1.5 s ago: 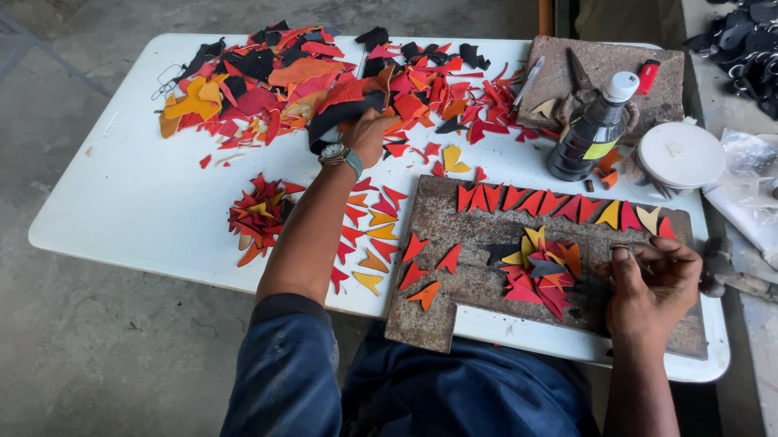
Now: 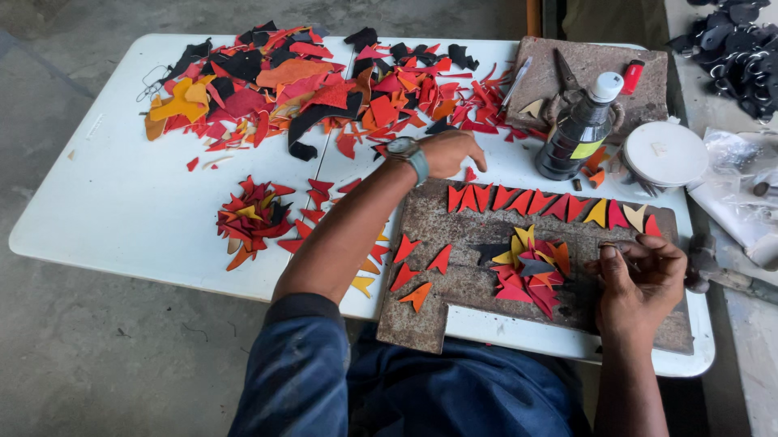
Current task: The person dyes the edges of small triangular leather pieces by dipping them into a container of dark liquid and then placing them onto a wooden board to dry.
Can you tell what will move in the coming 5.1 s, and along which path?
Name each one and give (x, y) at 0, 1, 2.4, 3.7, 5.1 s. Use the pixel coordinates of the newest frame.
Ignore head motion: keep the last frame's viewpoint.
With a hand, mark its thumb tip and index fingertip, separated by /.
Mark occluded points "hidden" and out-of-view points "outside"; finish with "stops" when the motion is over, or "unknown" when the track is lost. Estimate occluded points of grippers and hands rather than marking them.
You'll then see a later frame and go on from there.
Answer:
small dye applicator: (610, 245) (612, 245) (618, 247) (630, 251) (636, 252)
left hand: (451, 159)/(482, 169) (418, 143)/(414, 130) (465, 175)/(462, 159) (622, 179)/(597, 189) (549, 300)/(542, 268)
right hand: (612, 249)/(642, 243) (613, 252)/(643, 247) (618, 250)/(635, 236) (629, 254)/(652, 244) (634, 255)/(664, 247)

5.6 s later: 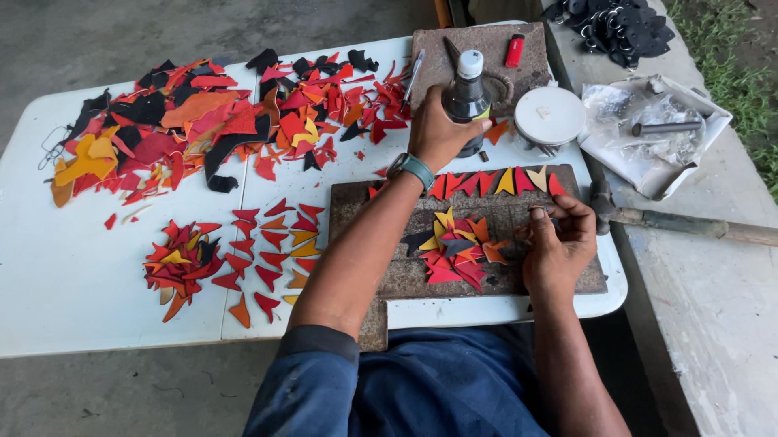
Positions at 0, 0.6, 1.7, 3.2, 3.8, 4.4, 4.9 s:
dark dye bottle with white cap: (466, 104) (395, 118) (385, 122) stops
orange triangular leather piece: (479, 228) (479, 228) (479, 228) (496, 242) (489, 244) (490, 243) (487, 237)
small dye applicator: (537, 206) (533, 209) (533, 204) (578, 200) (552, 207) (547, 206) (544, 204)
left hand: (486, 125)/(445, 87) (413, 134)/(384, 110) (493, 126)/(493, 125) (493, 242)/(492, 221) (491, 248)/(489, 236) (489, 240)/(489, 235) (485, 232)/(484, 228)
right hand: (538, 211)/(558, 199) (534, 212)/(554, 201) (533, 209)/(552, 198) (585, 201)/(590, 195) (564, 209)/(562, 202) (556, 206)/(553, 200) (555, 207)/(551, 200)

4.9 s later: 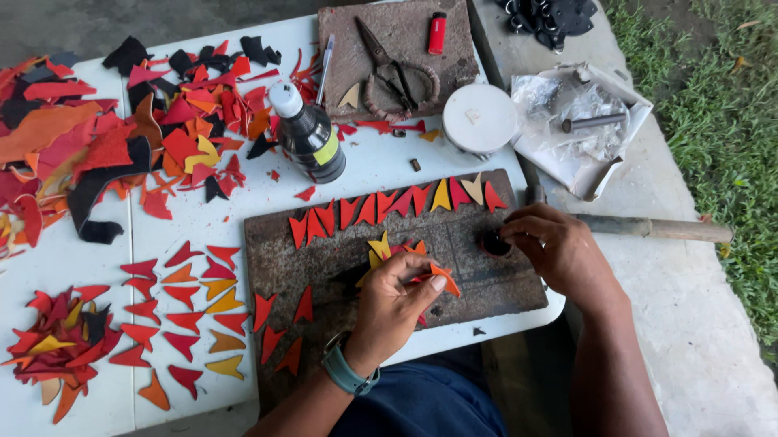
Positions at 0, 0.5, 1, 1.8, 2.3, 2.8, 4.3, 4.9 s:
orange triangular leather piece: (444, 279) (442, 270) (434, 247) (421, 244) (424, 258) (435, 261) (459, 236) (496, 248)
small dye applicator: (501, 237) (504, 222) (506, 201) (502, 209) (527, 188) (505, 223) (528, 216) (533, 224)
left hand: (442, 280)/(440, 271) (438, 265)/(437, 264) (428, 237)/(429, 234) (418, 237)/(416, 236) (420, 250)/(419, 245) (432, 254)/(432, 249) (452, 232)/(455, 218) (493, 237)/(486, 203)
right hand: (512, 240)/(507, 233) (516, 230)/(512, 221) (516, 208)/(512, 192) (518, 216)/(513, 206) (544, 194)/(546, 180) (515, 227)/(513, 219) (543, 229)/(546, 213) (544, 232)/(580, 194)

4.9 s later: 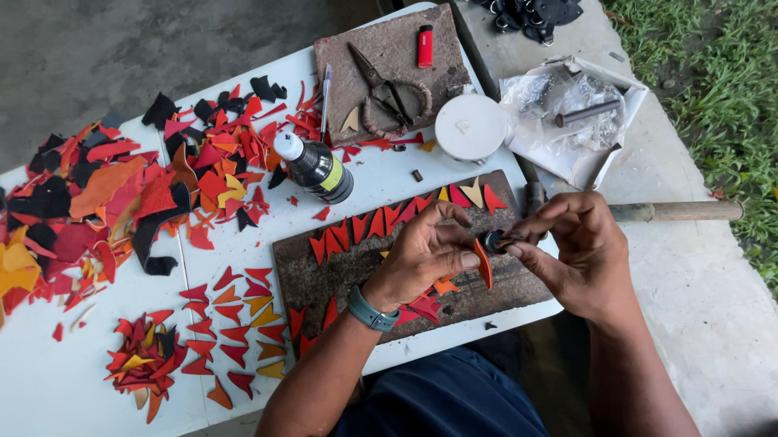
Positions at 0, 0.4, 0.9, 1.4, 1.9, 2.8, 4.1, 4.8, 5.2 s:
orange triangular leather piece: (483, 262) (486, 264) (481, 257) (467, 242) (471, 265) (467, 250) (476, 265) (476, 267) (472, 257)
small dye applicator: (506, 244) (493, 242) (488, 245) (489, 264) (490, 267) (487, 257) (511, 252) (499, 251) (502, 274)
left hand: (473, 257)/(468, 225) (475, 256)/(466, 226) (470, 251)/(457, 223) (458, 237)/(440, 212) (461, 259)/(446, 230) (455, 246)/(435, 222) (470, 270)/(446, 228) (472, 271)/(452, 237) (460, 259)/(448, 220)
right hand: (518, 250)/(546, 214) (501, 248)/(534, 212) (499, 255)/(528, 221) (502, 274)/(531, 244) (505, 277)/(531, 247) (493, 272)/(522, 244) (524, 264)/(549, 219) (513, 264)/(520, 223) (517, 284)/(526, 269)

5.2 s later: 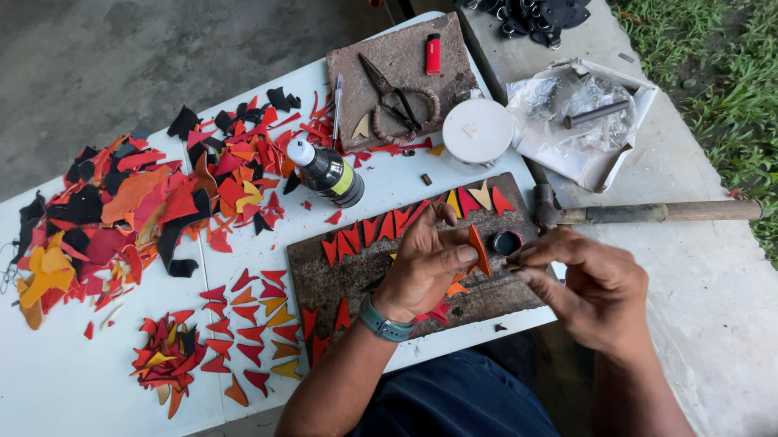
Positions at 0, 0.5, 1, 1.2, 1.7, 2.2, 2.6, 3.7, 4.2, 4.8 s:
orange triangular leather piece: (480, 250) (480, 253) (485, 279) (477, 271) (483, 277) (473, 257) (479, 264) (469, 246) stops
small dye applicator: (508, 266) (499, 275) (497, 244) (494, 260) (495, 260) (494, 293) (496, 285) (511, 237) (497, 239) (513, 237)
left hand: (467, 252)/(456, 214) (466, 254)/(457, 219) (469, 277)/(463, 237) (466, 273)/(456, 235) (468, 276)/(460, 237) (460, 257)/(446, 222) (466, 265)/(453, 229) (462, 246)/(460, 234) (469, 250)/(459, 236) (460, 245)/(459, 218)
right hand: (524, 276)/(532, 261) (513, 288)/(545, 262) (512, 258)/(544, 231) (509, 273)/(541, 243) (506, 273)/(541, 248) (506, 303)/(541, 280) (505, 298)/(544, 276) (523, 244)/(521, 231) (516, 241)/(503, 237) (525, 247)/(545, 230)

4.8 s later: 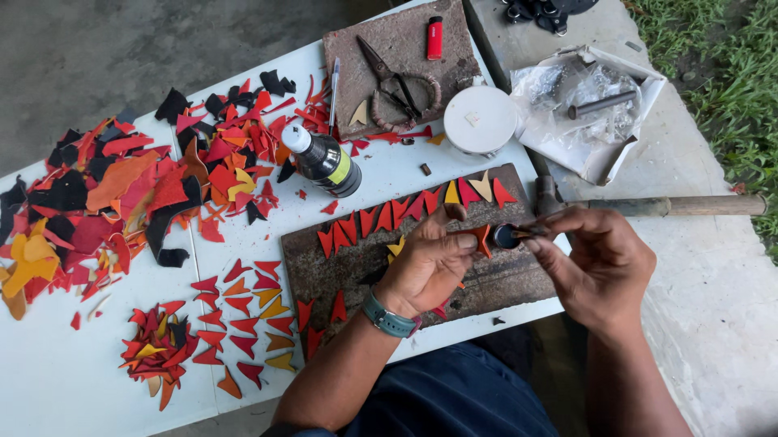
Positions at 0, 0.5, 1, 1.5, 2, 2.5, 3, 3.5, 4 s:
orange triangular leather piece: (479, 238) (487, 247) (487, 242) (491, 247) (489, 242) (485, 235) (480, 225) (399, 237) (311, 271)
small dye applicator: (521, 233) (518, 236) (508, 247) (503, 254) (508, 268) (512, 259) (540, 245) (572, 235) (559, 234)
left hand: (466, 240)/(465, 211) (473, 246)/(467, 213) (470, 244)/(466, 209) (472, 248)/(464, 206) (474, 247)/(461, 204) (469, 238)/(457, 206) (470, 229)/(445, 204) (398, 240)/(377, 209) (307, 265)/(310, 236)
right hand: (534, 244)/(555, 227) (526, 251)/(577, 231) (513, 262)/(568, 242) (521, 265)/(563, 232) (521, 277)/(557, 243) (524, 273)/(569, 247) (552, 257)/(608, 236) (580, 246)/(638, 234) (565, 242)/(597, 223)

